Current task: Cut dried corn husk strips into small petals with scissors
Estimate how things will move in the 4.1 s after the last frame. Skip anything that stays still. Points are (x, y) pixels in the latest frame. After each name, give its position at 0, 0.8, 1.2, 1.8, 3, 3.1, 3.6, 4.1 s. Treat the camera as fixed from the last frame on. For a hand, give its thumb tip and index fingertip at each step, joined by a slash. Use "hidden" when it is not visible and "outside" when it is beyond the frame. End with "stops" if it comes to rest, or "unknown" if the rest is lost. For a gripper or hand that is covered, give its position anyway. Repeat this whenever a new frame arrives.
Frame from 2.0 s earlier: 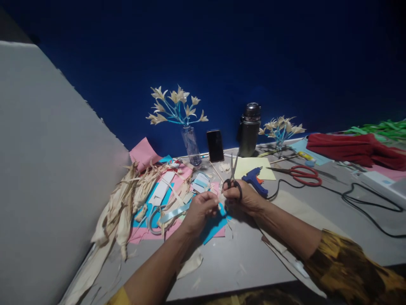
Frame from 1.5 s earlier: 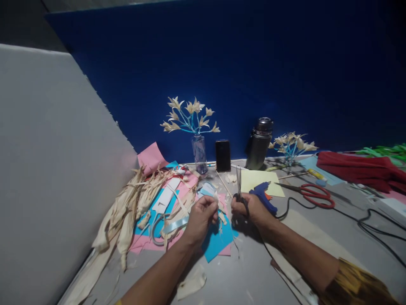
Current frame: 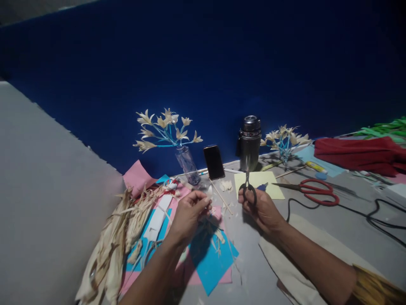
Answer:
black-handled scissors: (247, 184) (253, 178) (249, 184) (236, 201) (233, 208) (230, 208) (225, 225) (222, 229)
small corn husk piece: (210, 194) (216, 185) hidden hidden hidden hidden hidden hidden
small corn husk piece: hidden hidden hidden (228, 229) (223, 225) (219, 221) (208, 203) (206, 205)
left hand: (212, 199)/(206, 201) (215, 186)/(217, 186) (206, 243)/(210, 243) (227, 231)/(220, 237) (226, 231)/(220, 234) (220, 227)/(213, 228) (211, 212)/(207, 212) (209, 212)/(204, 217)
right hand: (243, 192)/(239, 196) (249, 185)/(248, 192) (247, 190)/(243, 194) (231, 219)/(230, 211) (228, 226)/(228, 220) (227, 221)/(227, 223) (228, 236)/(222, 240) (223, 244)/(221, 248)

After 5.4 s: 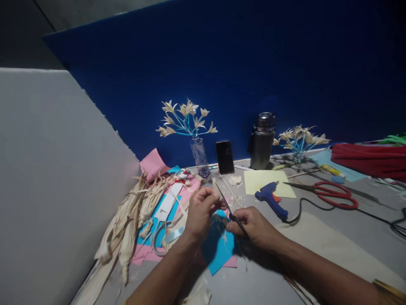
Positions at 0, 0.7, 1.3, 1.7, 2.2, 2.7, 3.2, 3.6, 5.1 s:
black-handled scissors: (232, 215) (233, 213) (251, 193) (252, 193) (255, 190) (245, 196) (249, 195) (240, 200) (232, 214)
small corn husk piece: (217, 191) (219, 195) (239, 211) (241, 214) (237, 204) (231, 205) (234, 203) (230, 206) (221, 198)
left hand: (221, 195)/(216, 200) (222, 201)/(218, 203) (238, 211)/(235, 216) (243, 214)/(237, 217) (236, 205)/(231, 209) (228, 198)/(223, 202) (236, 206)/(231, 211) (230, 204)/(226, 208) (223, 201)/(219, 204)
right hand: (224, 228)/(239, 233) (227, 226)/(240, 235) (238, 205)/(240, 201) (238, 206)/(241, 203) (241, 200)/(244, 198) (233, 208)/(236, 208) (234, 206)/(238, 203) (231, 209)/(235, 216) (224, 222)/(238, 234)

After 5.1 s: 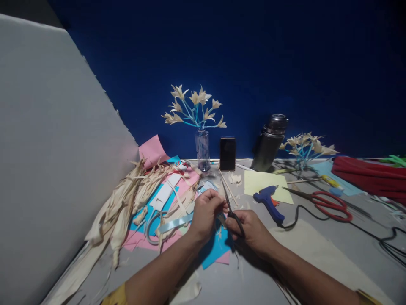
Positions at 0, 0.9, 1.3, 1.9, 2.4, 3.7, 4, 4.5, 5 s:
black-handled scissors: (232, 213) (255, 193) (255, 192) (255, 194) (253, 195) (256, 191) (253, 191) (259, 187) (258, 189)
small corn husk piece: (223, 196) (236, 205) (239, 213) (239, 212) (240, 216) (242, 211) (241, 211) (236, 199) (241, 206)
left hand: (224, 199)/(220, 202) (228, 210)/(236, 210) (237, 209)/(234, 212) (241, 210)/(235, 214) (242, 214)/(236, 217) (232, 214)/(240, 215) (232, 215)/(243, 216) (234, 202)/(230, 207) (242, 209)/(236, 215)
right hand: (223, 220)/(235, 233) (241, 202)/(242, 204) (242, 209)/(244, 203) (240, 211)/(241, 206) (243, 211)/(242, 207) (243, 205)/(244, 205) (244, 205)/(244, 206) (247, 199)/(245, 197) (246, 204)/(247, 203)

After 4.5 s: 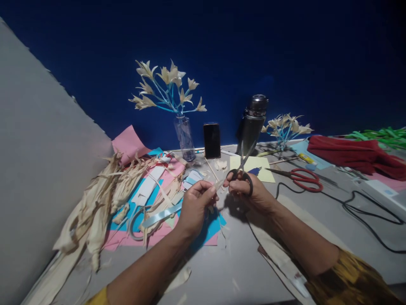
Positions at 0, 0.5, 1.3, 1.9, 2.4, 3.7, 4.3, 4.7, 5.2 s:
black-handled scissors: (241, 170) (240, 173) (241, 173) (220, 188) (216, 199) (216, 199) (216, 200) (216, 199) (234, 181)
small corn husk piece: (219, 185) (224, 191) (224, 191) (209, 183) (204, 184) (204, 183) (205, 184) (205, 184) (218, 192)
left hand: (217, 188)/(214, 193) (225, 194)/(220, 200) (226, 197)/(219, 199) (210, 182)/(207, 187) (206, 180)/(203, 187) (206, 184)/(204, 188) (208, 183)/(204, 188) (208, 183)/(204, 189) (218, 191)/(214, 195)
right hand: (229, 183)/(228, 181) (229, 188)/(231, 187) (226, 186)/(228, 184) (216, 193)/(216, 207) (208, 207)/(219, 218) (208, 207)/(221, 223) (208, 209)/(221, 223) (208, 207)/(221, 221) (218, 196)/(223, 191)

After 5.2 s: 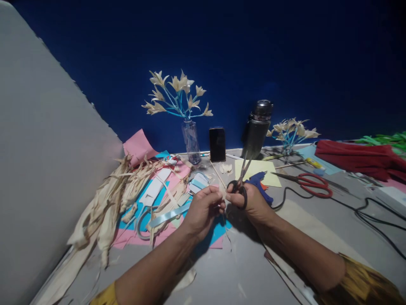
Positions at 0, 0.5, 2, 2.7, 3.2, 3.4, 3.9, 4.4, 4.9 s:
black-handled scissors: (240, 183) (238, 184) (243, 180) (243, 180) (244, 178) (241, 180) (223, 196) (221, 201) (221, 203)
small corn husk piece: (223, 193) (222, 195) (224, 196) (224, 198) (224, 191) (226, 196) (208, 184) stops
left hand: (224, 192)/(220, 196) (225, 193)/(219, 199) (219, 191)/(221, 198) (215, 188)/(223, 197) (226, 191)/(225, 195) (228, 195)/(222, 199) (209, 184)/(204, 188) stops
right hand: (224, 197)/(228, 193) (224, 199)/(227, 193) (228, 197)/(233, 195) (229, 196)/(233, 192) (228, 192)/(233, 187) (226, 195)/(230, 190) (218, 203)/(223, 215) (216, 211)/(227, 221) (214, 213)/(229, 222)

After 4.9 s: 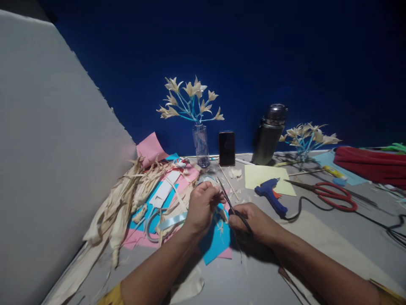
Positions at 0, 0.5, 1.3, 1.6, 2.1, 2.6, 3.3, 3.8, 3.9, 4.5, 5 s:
black-handled scissors: (232, 209) (232, 210) (248, 192) (250, 189) (251, 190) (232, 204) (232, 208) (246, 189) (251, 186) (238, 202) (235, 209)
small corn husk piece: (216, 187) (216, 187) (236, 210) (238, 210) (239, 208) (224, 194) (223, 195) (232, 202) (235, 203) (220, 192) (215, 189)
left hand: (221, 187)/(217, 193) (220, 188)/(216, 193) (237, 207)/(233, 208) (238, 210)/(234, 210) (241, 212)/(236, 211) (226, 189)/(220, 194) (224, 189)/(220, 193) (229, 201)/(226, 203) (233, 208)/(230, 209) (224, 196)/(218, 197) (220, 193)/(214, 194)
right hand: (225, 220)/(240, 230) (225, 223)/(240, 236) (236, 210)/(240, 204) (240, 209)/(242, 202) (239, 204)/(241, 199) (229, 208)/(229, 225) (224, 216)/(237, 233) (236, 201)/(238, 206) (237, 201)/(239, 199) (233, 211)/(240, 219) (230, 228)/(246, 229)

